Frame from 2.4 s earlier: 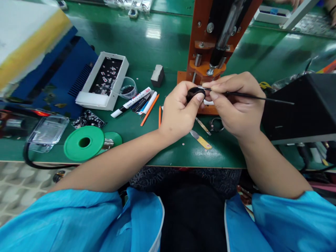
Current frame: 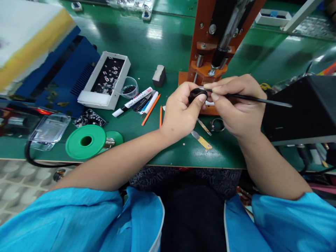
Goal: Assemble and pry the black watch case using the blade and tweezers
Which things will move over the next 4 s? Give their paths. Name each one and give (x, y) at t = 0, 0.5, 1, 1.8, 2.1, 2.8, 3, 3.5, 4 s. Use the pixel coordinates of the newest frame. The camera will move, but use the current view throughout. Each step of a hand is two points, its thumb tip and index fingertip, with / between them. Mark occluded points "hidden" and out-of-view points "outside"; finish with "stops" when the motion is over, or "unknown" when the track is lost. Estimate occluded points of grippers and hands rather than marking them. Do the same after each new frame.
long black tweezers: (245, 97) (249, 94) (248, 94) (246, 95) (250, 90) (248, 91) (247, 90) (247, 89) (246, 87)
right hand: (212, 97)/(216, 96) (216, 94)/(218, 92) (215, 95)/(217, 93) (213, 95)/(216, 95) (217, 93)/(222, 90) (218, 91)/(219, 88) (217, 91)/(218, 88) (220, 88)/(221, 86) (220, 88)/(221, 85)

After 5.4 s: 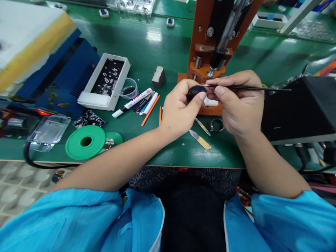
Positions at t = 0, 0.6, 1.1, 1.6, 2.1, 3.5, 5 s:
round black watch case: (196, 92) (193, 90) (185, 85) (195, 90) (195, 90) stops
left hand: (210, 91)/(200, 94) (210, 89)/(196, 90) (200, 79)/(188, 84) (206, 89)/(197, 89) (208, 90)/(200, 92) (206, 91)/(201, 92) (197, 84)/(198, 92)
right hand: (216, 87)/(218, 86) (218, 87)/(218, 85) (214, 87)/(216, 85) (218, 85)/(219, 83) (220, 85)/(223, 81) (219, 87)/(220, 82) (217, 85)/(216, 84)

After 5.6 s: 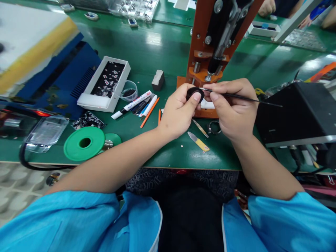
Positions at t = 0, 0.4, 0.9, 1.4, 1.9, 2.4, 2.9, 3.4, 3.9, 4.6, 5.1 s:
left hand: (202, 91)/(198, 97) (202, 91)/(198, 99) (203, 93)/(198, 101) (203, 94)/(199, 101) (204, 94)/(199, 102) (204, 95)/(201, 101) (203, 95)/(199, 102) (204, 96)/(200, 102) (211, 96)/(200, 103) (211, 96)/(200, 104) (207, 95)/(200, 103)

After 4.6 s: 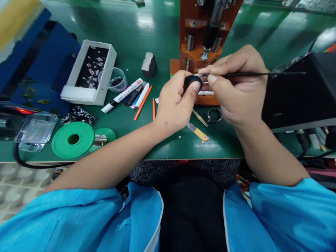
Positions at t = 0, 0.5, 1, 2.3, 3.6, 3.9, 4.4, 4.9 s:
left hand: (207, 76)/(196, 88) (202, 76)/(196, 88) (205, 78)/(196, 88) (205, 84)/(198, 88) stops

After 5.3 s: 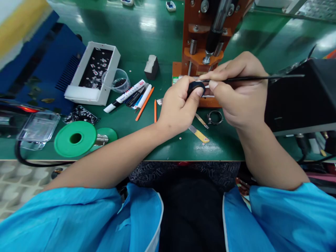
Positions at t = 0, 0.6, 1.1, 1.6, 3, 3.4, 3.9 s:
round black watch case: (196, 88) (196, 87) (197, 89) (197, 89) (186, 74) (190, 74) (192, 77)
long black tweezers: (246, 78) (249, 73) (247, 77) (246, 77) (245, 66) (248, 70) (247, 71)
left hand: (209, 88)/(202, 90) (209, 87)/(202, 90) (209, 90)/(202, 90) (210, 89)/(201, 93) (197, 71)/(191, 76) (203, 73)/(194, 78) (203, 71)/(197, 79)
right hand: (208, 81)/(215, 81) (210, 75)/(219, 78) (210, 83)/(214, 81) (207, 83)/(213, 81) (212, 70)/(224, 62) (213, 71)/(221, 66) (213, 72)/(218, 72)

